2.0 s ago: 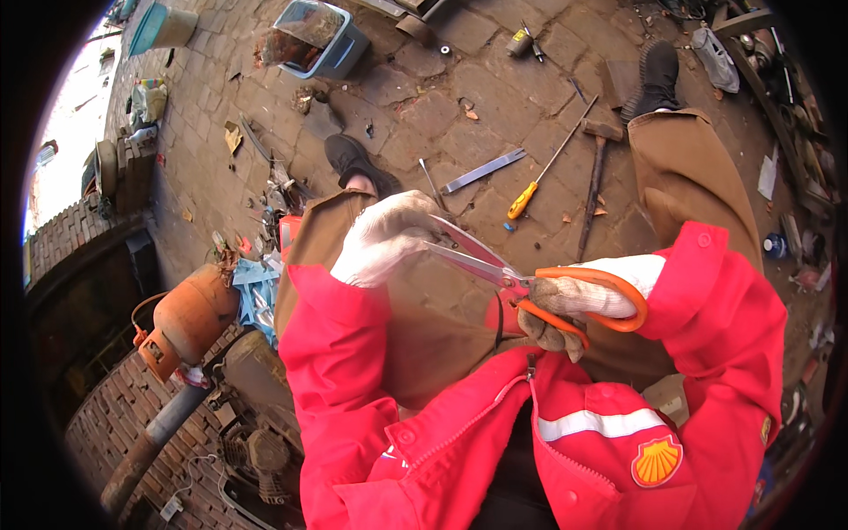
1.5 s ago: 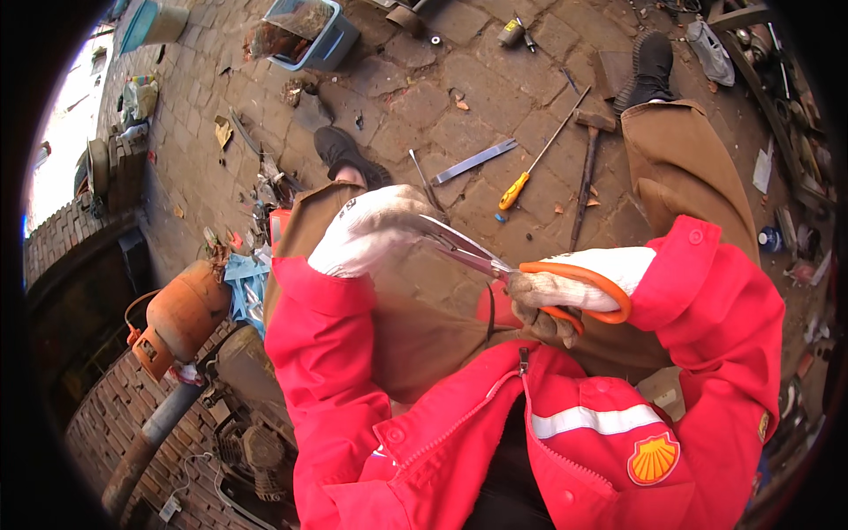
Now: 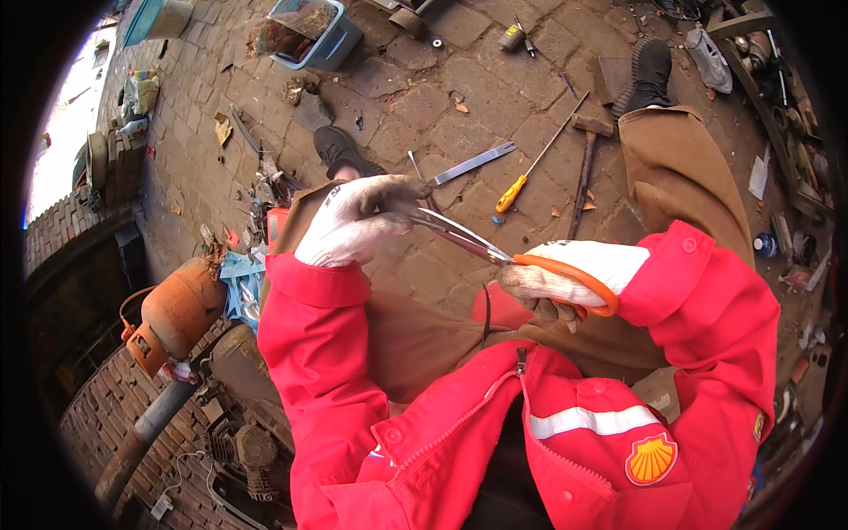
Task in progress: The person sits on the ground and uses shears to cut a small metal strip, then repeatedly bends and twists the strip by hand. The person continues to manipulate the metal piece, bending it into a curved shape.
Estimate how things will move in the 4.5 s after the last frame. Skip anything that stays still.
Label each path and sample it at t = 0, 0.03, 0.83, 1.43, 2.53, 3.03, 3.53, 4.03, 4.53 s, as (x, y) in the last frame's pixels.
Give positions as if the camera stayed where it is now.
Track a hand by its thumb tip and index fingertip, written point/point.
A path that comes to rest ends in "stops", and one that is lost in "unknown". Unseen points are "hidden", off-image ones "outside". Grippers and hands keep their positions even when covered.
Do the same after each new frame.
orange-handled shears: (510, 262) (510, 262) (509, 257) (508, 254) (504, 252) (500, 270) (485, 208) (483, 194) (484, 175)
thin dark wire with connector: (431, 225) (431, 225) (431, 221) (431, 218) (426, 219) (425, 223) (406, 110) (415, 119) (423, 106)
left hand: (397, 229)/(411, 190) (398, 229)/(411, 191) (398, 222)/(413, 188) (395, 223)/(411, 188) (400, 219)/(407, 198) (397, 224)/(408, 188) (494, 202)/(478, 182) (494, 187)/(493, 188) (495, 166)/(486, 165)
right hand: (515, 290)/(526, 297) (514, 291)/(525, 297) (515, 285)/(534, 296) (509, 279)/(534, 297) (500, 272)/(529, 294) (493, 290)/(521, 293) (483, 230)/(488, 230) (482, 226)/(483, 219) (478, 206)/(483, 199)

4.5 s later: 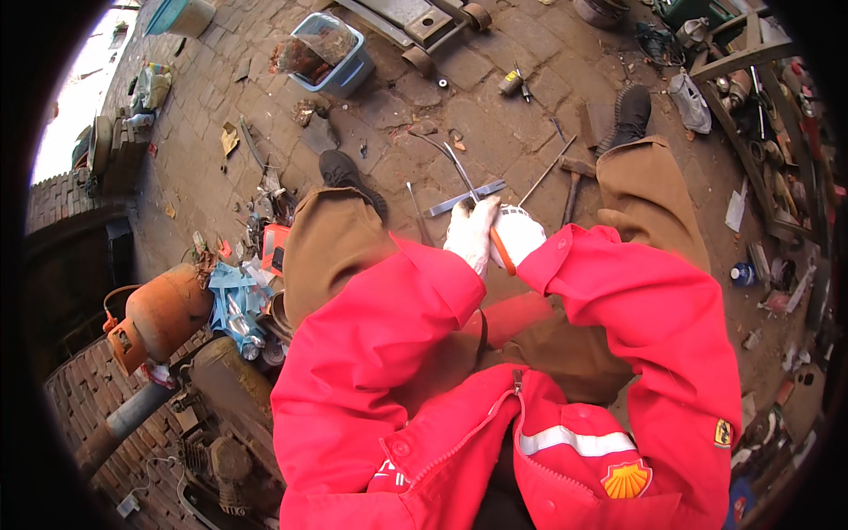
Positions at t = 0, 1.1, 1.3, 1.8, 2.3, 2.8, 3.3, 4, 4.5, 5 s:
orange-handled shears: (480, 205) (529, 186) (540, 196) (562, 208) (536, 166) (501, 193) (495, 216) (491, 218) (489, 232) (489, 219)
thin dark wire with connector: (427, 140) (411, 133) (411, 133) (410, 125) (523, 125) (509, 143) (494, 151) (468, 161) (485, 190) (504, 227)
left hand: (492, 196)/(482, 196) (475, 208)/(478, 204) (452, 183)/(443, 177) (441, 137)/(438, 133) (473, 138)/(472, 127) (480, 209)/(492, 184) (476, 255)/(480, 222) (460, 249)/(450, 229) (470, 270)/(467, 246) (467, 246)/(471, 214)
right hand: (472, 234)/(476, 228) (503, 196)/(517, 211) (525, 208)/(526, 222) (550, 219)/(542, 226) (518, 203)/(551, 155) (497, 222)/(517, 175) (488, 243)/(513, 204) (486, 250)/(503, 216) (487, 274)/(506, 227) (493, 264)/(513, 218)

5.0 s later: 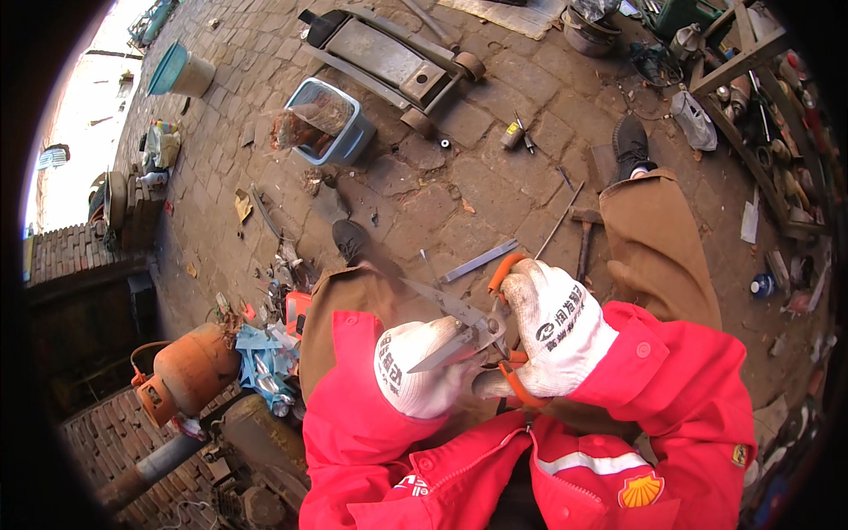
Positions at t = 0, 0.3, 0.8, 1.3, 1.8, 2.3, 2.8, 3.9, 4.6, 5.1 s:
orange-handled shears: (490, 330) (493, 341) (486, 329) (481, 341) (472, 349) (466, 334) (464, 338) (463, 352) (466, 364) (479, 328)
thin dark wire with connector: (496, 363) (489, 372) (485, 365) (484, 368) hidden hidden hidden (473, 379) hidden hidden
left hand: (472, 349)/(473, 323) (473, 364)/(480, 348) (466, 348)/(471, 334) (460, 355)/(469, 340) (466, 356)/(476, 337) (452, 338)/(462, 325) (455, 343)/(466, 324) (464, 358)/(472, 341) (462, 362)/(478, 343) (459, 345)/(473, 321)
right hand: (496, 370)/(512, 329) (491, 376)/(504, 320) (494, 372)/(504, 329) (492, 376)/(498, 332) (478, 372)/(486, 336) (473, 381)/(491, 322) (482, 365)/(496, 321) (483, 388)/(484, 327) (480, 391)/(487, 344) (477, 371)/(497, 317)

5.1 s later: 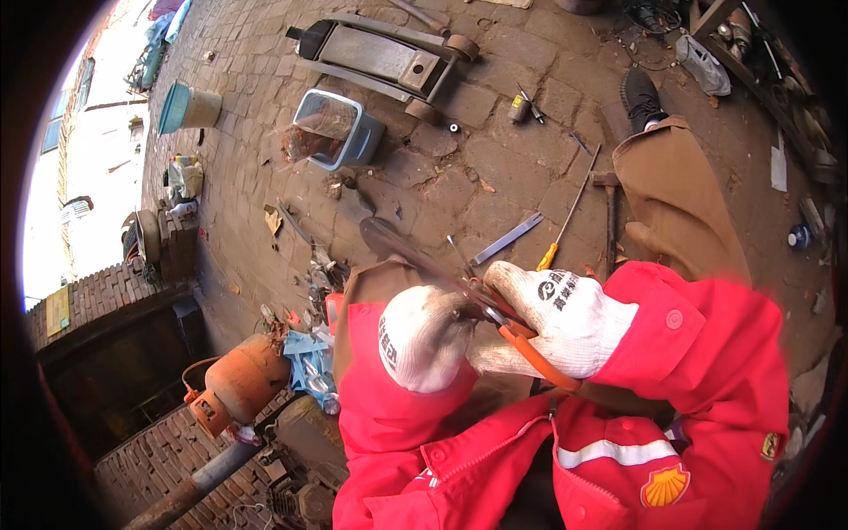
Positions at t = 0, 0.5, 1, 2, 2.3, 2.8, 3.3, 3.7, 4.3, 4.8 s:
orange-handled shears: (490, 310) (507, 270) (535, 203) (550, 243) stops
thin dark wire with connector: hidden (436, 265) (416, 316) (435, 285) (437, 268) (418, 246) (445, 269) (465, 260) (471, 271) (461, 271)
small dark metal blade strip: (582, 143) (582, 143) (582, 143) (582, 143) (584, 131) (564, 126) (260, 342) (290, 376) (352, 344) (351, 346)
left hand: (466, 328)/(476, 304) (473, 343)/(483, 303) (393, 260)/(403, 242) (393, 271)/(403, 262) (400, 277)/(408, 273) (408, 273)/(414, 262) (435, 284)/(426, 247) (444, 264)/(438, 244) (486, 332)/(496, 296) (478, 331)/(489, 294)
right hand: (485, 354)/(504, 297) (486, 341)/(484, 306) (516, 236)/(529, 233) (592, 144)/(606, 139) (590, 143)/(609, 144) (579, 134)/(588, 135) (477, 226)/(463, 206) (479, 276)/(467, 219) (506, 314)/(477, 303) (500, 319)/(461, 303)

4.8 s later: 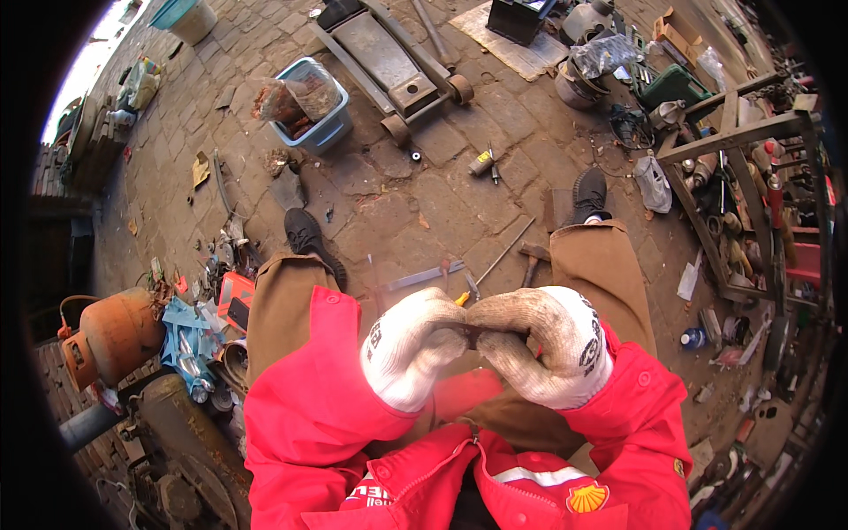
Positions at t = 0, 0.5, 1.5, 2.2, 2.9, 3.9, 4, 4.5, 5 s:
thin dark wire with connector: (448, 289) (465, 333) (462, 340) (462, 341) (447, 292) (461, 334) (463, 334) (457, 331) (452, 325)
right hand: (487, 339)/(456, 317) (479, 335)/(466, 311) (483, 344)/(463, 321) (479, 343)/(461, 320) (487, 342)/(461, 319) (479, 341)/(460, 320) (480, 340)/(463, 320) (472, 334)/(455, 314) (469, 329)/(452, 309)

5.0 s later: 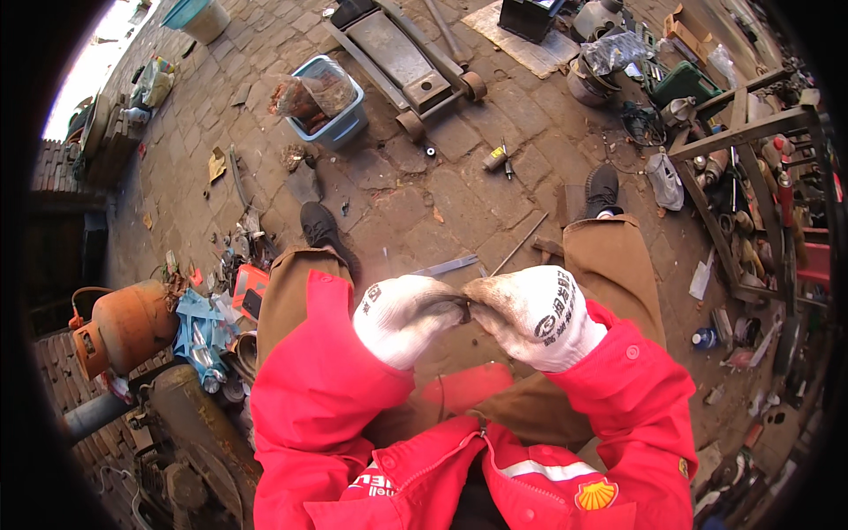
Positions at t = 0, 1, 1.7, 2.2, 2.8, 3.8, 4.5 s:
thin dark wire with connector: (464, 310) (461, 269) (457, 270) (456, 266) (464, 338) (448, 293) (449, 287)
small dark metal blade strip: (457, 299) (459, 254) (460, 250) (463, 238) (463, 259) (447, 276) (451, 278)
left hand: (459, 321)/(467, 309) (445, 282)/(456, 266) (443, 283)/(453, 264) (445, 270)/(449, 254) (420, 269)/(447, 280) (412, 283)/(438, 268) (432, 294)/(445, 275)
right hand: (480, 314)/(464, 293) (474, 279)/(471, 260) (475, 277)/(479, 258) (470, 269)/(470, 254) (472, 291)/(465, 270) (469, 300)/(456, 272) (467, 306)/(471, 287)

